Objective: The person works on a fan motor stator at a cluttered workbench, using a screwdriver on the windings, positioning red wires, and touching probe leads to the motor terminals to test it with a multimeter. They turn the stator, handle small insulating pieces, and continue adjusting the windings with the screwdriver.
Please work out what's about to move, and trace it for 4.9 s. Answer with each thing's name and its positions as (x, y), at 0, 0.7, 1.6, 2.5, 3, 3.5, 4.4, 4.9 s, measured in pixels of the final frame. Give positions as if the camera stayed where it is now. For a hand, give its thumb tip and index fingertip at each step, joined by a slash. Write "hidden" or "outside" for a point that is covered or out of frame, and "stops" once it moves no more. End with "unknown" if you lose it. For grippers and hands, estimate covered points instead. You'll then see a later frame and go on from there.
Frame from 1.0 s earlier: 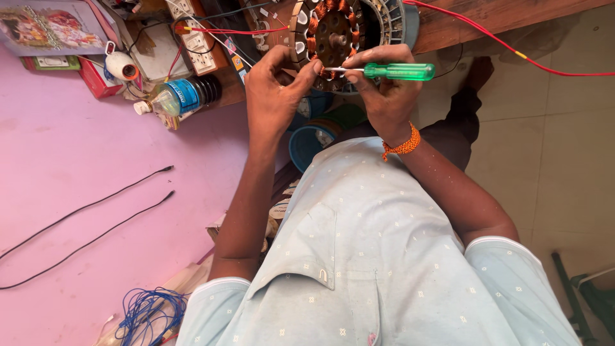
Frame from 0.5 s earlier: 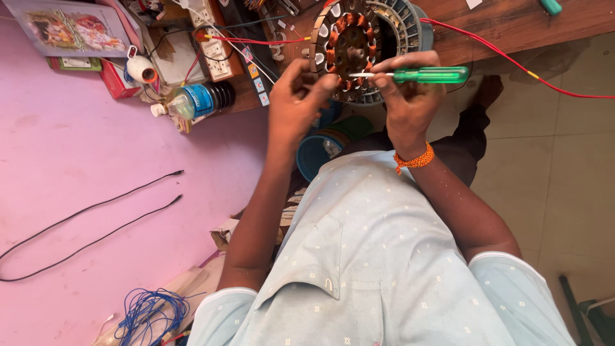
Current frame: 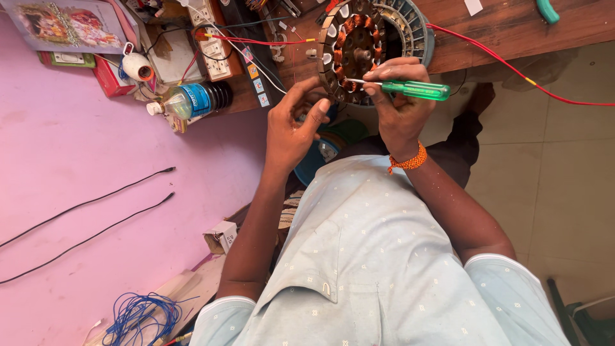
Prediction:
green-handled screwdriver: (401, 87) (379, 95) (416, 88) (438, 85) (469, 84) (445, 89) (443, 91) (409, 95)
fan motor stator with copper windings: (351, 53) (351, 50) (348, 52) (355, 48) (344, 46) (343, 49) (358, 36) (356, 47)
left hand: (326, 101)/(321, 78) (329, 103)/(321, 79) (348, 83)/(302, 43) (342, 88)/(344, 72) (320, 80)/(319, 74) (307, 77)/(299, 43) (358, 64)/(335, 59) (346, 93)/(326, 60)
right hand: (363, 82)/(383, 73) (352, 84)/(363, 82) (389, 84)/(396, 76) (397, 88)/(409, 79) (436, 75)/(446, 77) (408, 86)/(423, 81) (408, 87)/(422, 80) (377, 87)/(393, 81)

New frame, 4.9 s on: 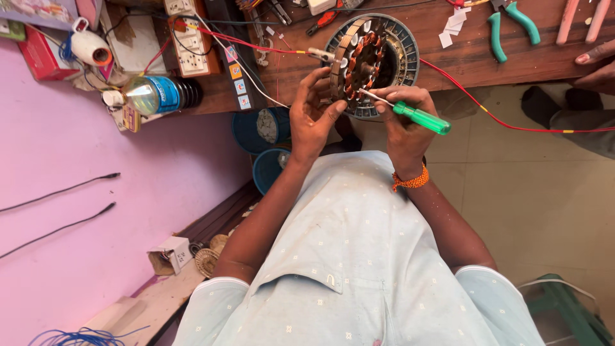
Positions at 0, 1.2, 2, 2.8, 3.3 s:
green-handled screwdriver: (406, 111) (409, 121) (410, 113) (417, 116) (416, 116)
fan motor stator with copper windings: (357, 63) (366, 70) (371, 69) stops
left hand: (344, 104)/(327, 72) (363, 116)/(330, 65) (370, 118)/(341, 73) (371, 118)/(347, 72) (370, 117)/(346, 71)
right hand: (377, 102)/(393, 98) (386, 108)/(400, 107) (384, 102)/(397, 100) (389, 104)/(404, 104) (392, 99)/(405, 99)

